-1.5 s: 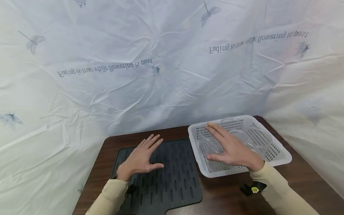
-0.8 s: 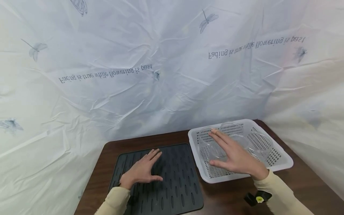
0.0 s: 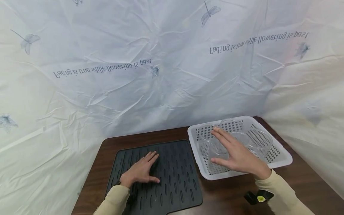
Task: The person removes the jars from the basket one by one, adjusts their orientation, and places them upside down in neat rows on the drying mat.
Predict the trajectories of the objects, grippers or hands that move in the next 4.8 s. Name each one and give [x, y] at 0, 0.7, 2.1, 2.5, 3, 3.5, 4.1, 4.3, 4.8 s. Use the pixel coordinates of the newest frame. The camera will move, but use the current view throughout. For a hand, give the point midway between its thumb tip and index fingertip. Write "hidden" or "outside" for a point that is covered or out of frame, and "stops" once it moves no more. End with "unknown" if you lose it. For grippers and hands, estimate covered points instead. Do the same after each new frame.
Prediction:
right hand: [213, 147] [213, 147] [213, 149] [211, 151] [209, 156] [210, 159] [210, 161] stops

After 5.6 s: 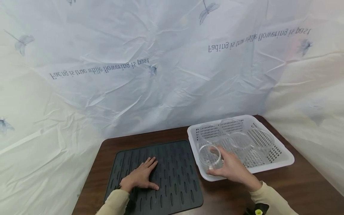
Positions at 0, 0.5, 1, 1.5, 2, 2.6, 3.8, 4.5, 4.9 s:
clear plastic jar: [211, 160] [211, 159] [210, 156] [210, 154] [208, 149] [204, 144] [203, 139] [199, 138] [197, 139]
right hand: [210, 162] [210, 161] [210, 159] [209, 156] [206, 152] [202, 146] [199, 143] [195, 142] [194, 142]

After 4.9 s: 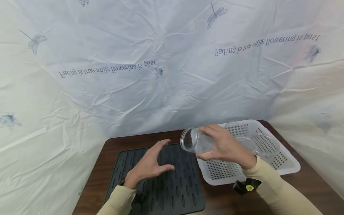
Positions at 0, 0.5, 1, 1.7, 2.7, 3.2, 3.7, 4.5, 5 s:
clear plastic jar: [202, 142] [199, 143] [196, 144] [195, 146] [195, 147] [195, 147] [198, 146] [198, 142] [199, 141]
left hand: [173, 154] [177, 148] [179, 145] [180, 146] [182, 147] [183, 149] [183, 147] [177, 145] [176, 145]
right hand: [198, 145] [195, 144] [192, 147] [190, 147] [189, 150] [190, 151] [193, 148] [209, 141] [218, 137]

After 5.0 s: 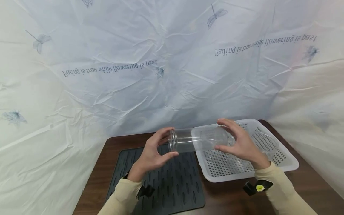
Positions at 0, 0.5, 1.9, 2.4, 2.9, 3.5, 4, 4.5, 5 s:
clear plastic jar: [199, 139] [197, 138] [199, 137] [198, 134] [195, 131] [193, 128] [192, 126] [189, 125] [185, 125]
left hand: [177, 142] [175, 141] [176, 142] [173, 142] [166, 149] [160, 159] [161, 164] [161, 169] [160, 171]
right hand: [218, 135] [220, 134] [221, 129] [219, 126] [215, 122] [209, 117] [204, 115] [198, 114] [190, 114]

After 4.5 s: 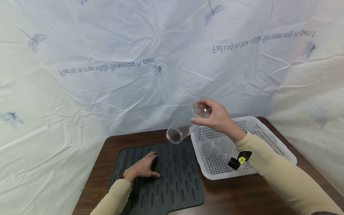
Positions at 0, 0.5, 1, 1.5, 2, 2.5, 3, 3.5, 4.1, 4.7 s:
clear plastic jar: [187, 123] [183, 123] [181, 123] [178, 126] [177, 129] [177, 133] [178, 135] stops
right hand: [195, 112] [188, 112] [182, 112] [178, 117] [176, 120] [175, 124] [175, 125] [173, 127] [174, 126] [187, 124]

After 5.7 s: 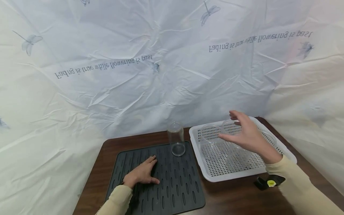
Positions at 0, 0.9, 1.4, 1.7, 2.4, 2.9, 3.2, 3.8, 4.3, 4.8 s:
clear plastic jar: [239, 152] [239, 152] [239, 152] [239, 152] [231, 149] [231, 150] [229, 150] [230, 151] [228, 150] [227, 148]
right hand: [226, 124] [232, 129] [234, 133] [234, 133] [229, 139] [226, 142] [226, 145] [226, 147] [225, 147] [224, 145]

